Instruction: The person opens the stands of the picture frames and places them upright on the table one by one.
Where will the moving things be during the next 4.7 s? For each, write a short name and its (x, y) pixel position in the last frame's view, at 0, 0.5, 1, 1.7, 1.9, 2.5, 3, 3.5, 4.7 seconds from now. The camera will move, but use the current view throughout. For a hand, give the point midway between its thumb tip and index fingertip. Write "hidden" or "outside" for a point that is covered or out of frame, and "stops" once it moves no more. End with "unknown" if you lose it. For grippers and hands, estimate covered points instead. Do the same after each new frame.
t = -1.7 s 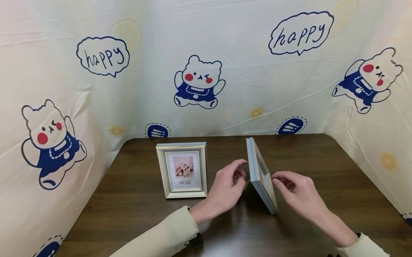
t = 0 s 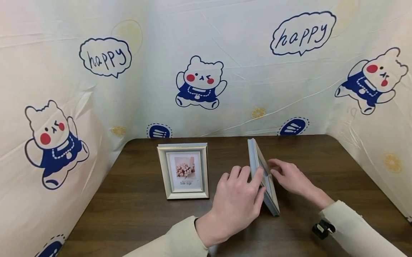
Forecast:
left hand: (257, 181) (257, 182) (256, 182) (256, 182) (256, 181) (254, 179) (253, 178) (252, 176) (245, 168)

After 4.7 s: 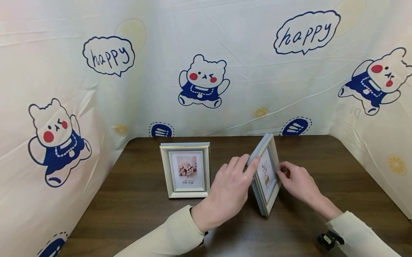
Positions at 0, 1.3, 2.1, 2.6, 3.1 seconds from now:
left hand: (249, 168) (241, 159) (239, 153) (240, 150) unknown
right hand: (272, 170) (280, 179) (280, 184) (279, 187) unknown

